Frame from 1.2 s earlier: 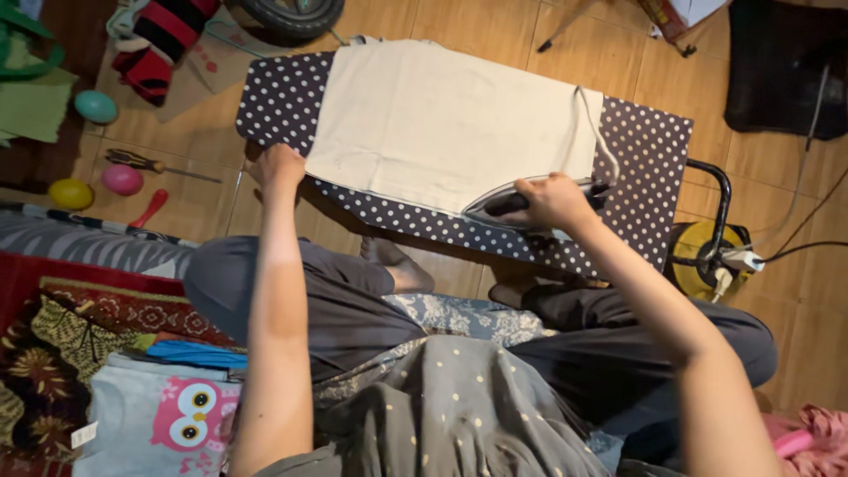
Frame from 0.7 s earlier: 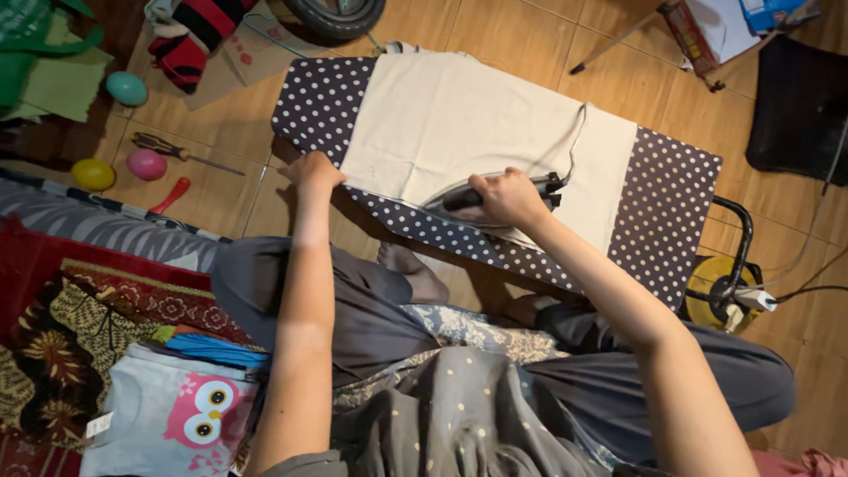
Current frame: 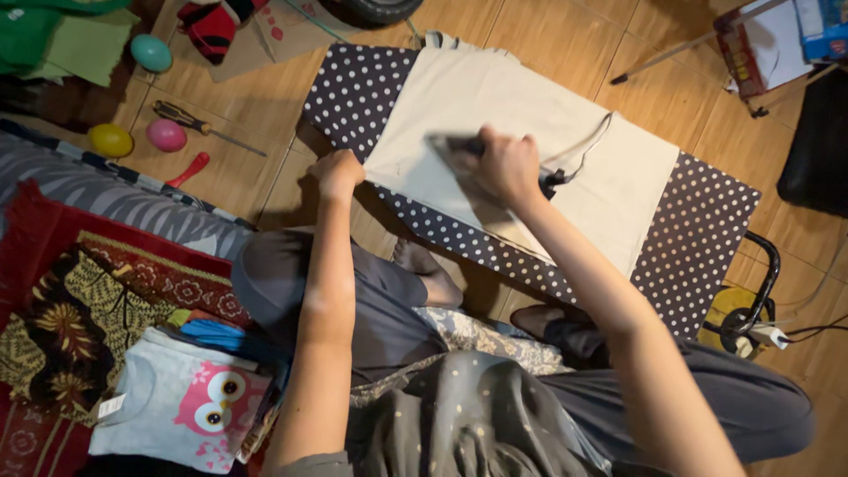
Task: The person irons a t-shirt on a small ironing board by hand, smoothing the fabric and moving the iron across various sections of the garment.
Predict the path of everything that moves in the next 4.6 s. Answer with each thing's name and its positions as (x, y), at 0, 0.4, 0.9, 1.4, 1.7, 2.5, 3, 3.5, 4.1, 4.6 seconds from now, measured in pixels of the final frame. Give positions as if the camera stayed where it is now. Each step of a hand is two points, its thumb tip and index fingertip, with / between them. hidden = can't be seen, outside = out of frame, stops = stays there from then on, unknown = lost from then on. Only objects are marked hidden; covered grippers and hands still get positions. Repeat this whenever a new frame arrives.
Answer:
black and silver clothes iron: (488, 168) (450, 194) (450, 191) (462, 205) (504, 167) (625, 264) (636, 267) (611, 259) (601, 245) (526, 179)
left hand: (351, 169)/(347, 164) (350, 169)/(346, 164) (348, 168)/(346, 162) (343, 169)/(342, 162) (342, 167)/(340, 162) (338, 168)/(331, 162) (329, 167)/(324, 158) (320, 161)/(312, 154) (331, 151)/(316, 129) (337, 129)/(327, 113)
right hand: (453, 159)/(484, 152) (416, 193)/(446, 176) (416, 200)/(442, 177) (423, 201)/(452, 189) (467, 150)/(495, 150) (588, 248)/(617, 250) (609, 263)/(642, 257) (577, 266)/(605, 251) (566, 246)/(599, 237) (499, 167)/(529, 161)

